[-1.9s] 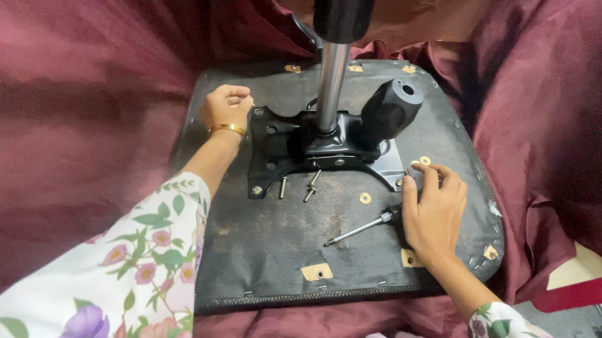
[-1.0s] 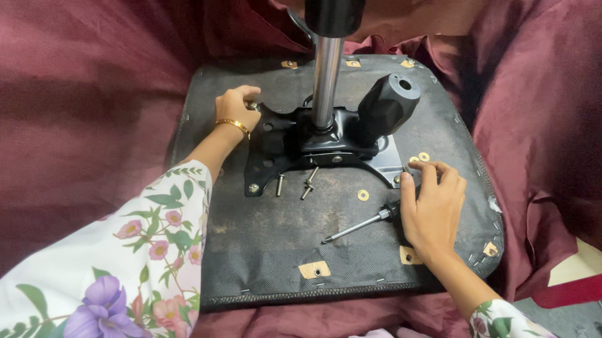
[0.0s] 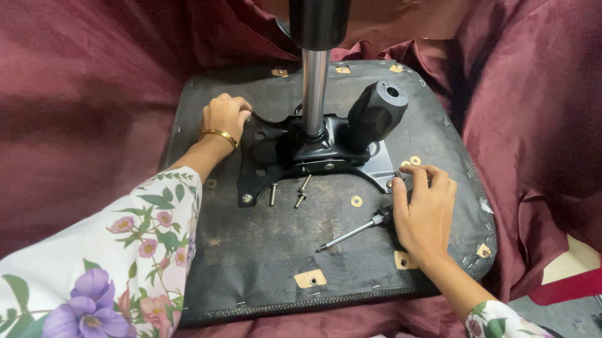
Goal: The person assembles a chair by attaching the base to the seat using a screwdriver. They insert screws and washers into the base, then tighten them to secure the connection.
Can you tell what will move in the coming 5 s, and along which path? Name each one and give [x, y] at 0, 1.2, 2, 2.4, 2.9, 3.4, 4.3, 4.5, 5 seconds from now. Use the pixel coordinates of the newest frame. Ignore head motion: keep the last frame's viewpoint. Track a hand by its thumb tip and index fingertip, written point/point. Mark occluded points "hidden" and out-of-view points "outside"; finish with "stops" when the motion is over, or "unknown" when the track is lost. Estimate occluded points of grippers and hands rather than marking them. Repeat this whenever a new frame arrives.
left hand: [249, 112]/[247, 109] [271, 139]/[241, 115] [269, 142]/[242, 114] [270, 142]/[241, 112] [271, 144]/[239, 104] [271, 145]/[241, 106] [270, 157]/[228, 104] [274, 198]/[232, 131] [264, 227]/[234, 138]
right hand: [394, 182]/[404, 169] [396, 181]/[406, 166] [399, 181]/[407, 167] [400, 181]/[408, 167] [400, 182]/[409, 168] [400, 182]/[409, 167] [398, 181]/[414, 160] [363, 158]/[397, 122] [295, 76]/[308, 100]

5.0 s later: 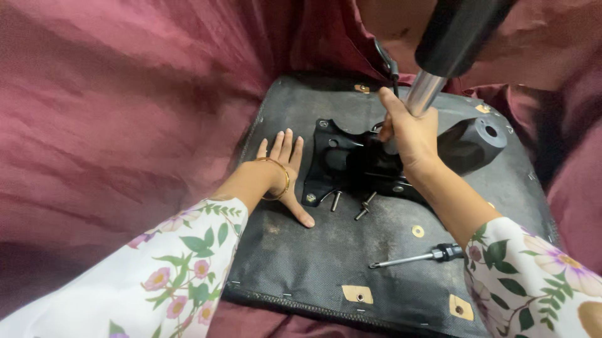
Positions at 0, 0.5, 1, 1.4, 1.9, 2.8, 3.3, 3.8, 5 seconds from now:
left hand: [308, 230]/[298, 137] [309, 226]/[300, 137] [312, 225]/[303, 137] [312, 225]/[306, 137] [314, 223]/[303, 138] [314, 220]/[279, 146] [336, 207]/[316, 160] [311, 188]/[314, 175] [304, 193]/[310, 174]
right hand: [383, 93]/[387, 118] [380, 112]/[401, 124] [382, 106]/[388, 124] [376, 118]/[392, 135] [372, 123]/[395, 136] [383, 191]/[410, 142] [380, 216]/[390, 175] [384, 220]/[397, 186] [393, 244]/[393, 229]

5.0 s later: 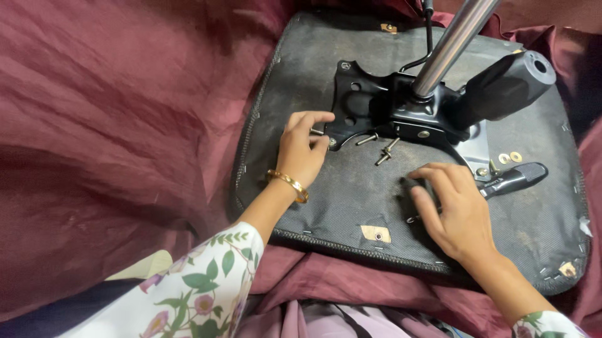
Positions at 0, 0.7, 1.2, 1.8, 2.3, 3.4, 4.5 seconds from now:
silver screw: [318, 132] [306, 95] [322, 80] [339, 65] [338, 67] hidden hidden
silver screw: [391, 146] [391, 146] [391, 146] [391, 146] [391, 146] [390, 152] [397, 161]
left hand: [322, 138]/[330, 117] [324, 94]/[317, 93] [344, 57]/[336, 60] [344, 57]/[339, 62] [341, 59]/[331, 65] [402, 162]/[386, 153] [382, 141]/[373, 136]
right hand: [414, 190]/[415, 175] [407, 196]/[410, 179] [404, 198]/[410, 184] [406, 194]/[410, 180] [407, 193]/[410, 179] [458, 175]/[474, 158] [458, 176]/[472, 160]

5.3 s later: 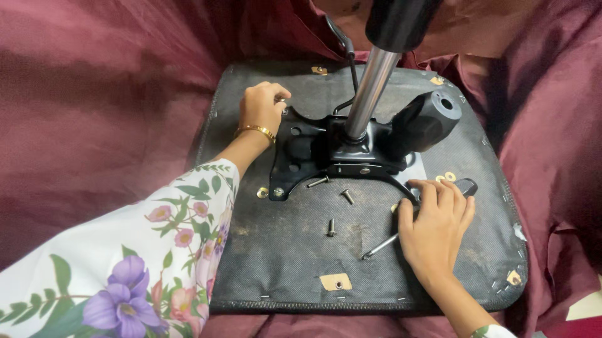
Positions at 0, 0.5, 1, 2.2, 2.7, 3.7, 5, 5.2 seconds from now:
black-handled screwdriver: [395, 238] [395, 238] [395, 238] [383, 205] [308, 89] [300, 48] [284, 51] [276, 48]
silver screw: [282, 106] [284, 107] [282, 108] [288, 111] [288, 111] [295, 106] stops
left hand: [283, 103]/[287, 94] [289, 109]/[290, 92] [276, 109]/[289, 86] [298, 146]/[284, 107] [284, 144]/[288, 122] [308, 134]/[300, 112] stops
right hand: [404, 202]/[414, 184] [404, 202]/[414, 184] [409, 201]/[443, 177] [366, 139]/[369, 127] [290, 19]/[299, 7] outside [271, 16]/outside [266, 14]/outside

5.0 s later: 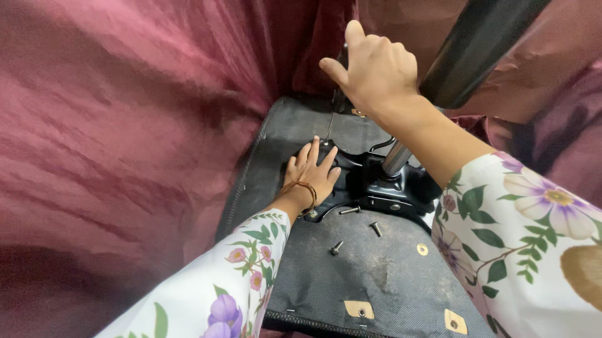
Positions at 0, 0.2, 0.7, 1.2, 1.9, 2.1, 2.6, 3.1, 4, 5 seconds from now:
right hand: [328, 66]/[360, 48] [327, 65]/[331, 22] [338, 66]/[374, 48] [344, 77]/[342, 34] [340, 69]/[377, 50] [344, 83]/[355, 48] [334, 72]/[356, 38] [348, 72]/[379, 51] [338, 73]/[381, 72] [340, 80]/[372, 52]

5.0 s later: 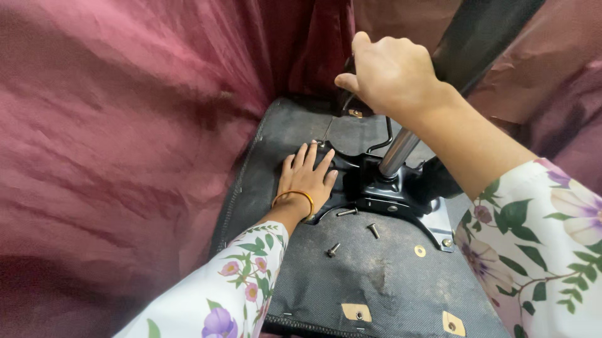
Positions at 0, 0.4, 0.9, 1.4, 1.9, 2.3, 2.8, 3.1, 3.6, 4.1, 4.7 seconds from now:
right hand: [337, 83]/[369, 55] [346, 78]/[372, 60] [358, 97]/[363, 54] [329, 75]/[368, 47] [341, 72]/[369, 53] [339, 75]/[369, 57] [347, 75]/[371, 59] [348, 75]/[373, 60] [353, 65]/[378, 56] stops

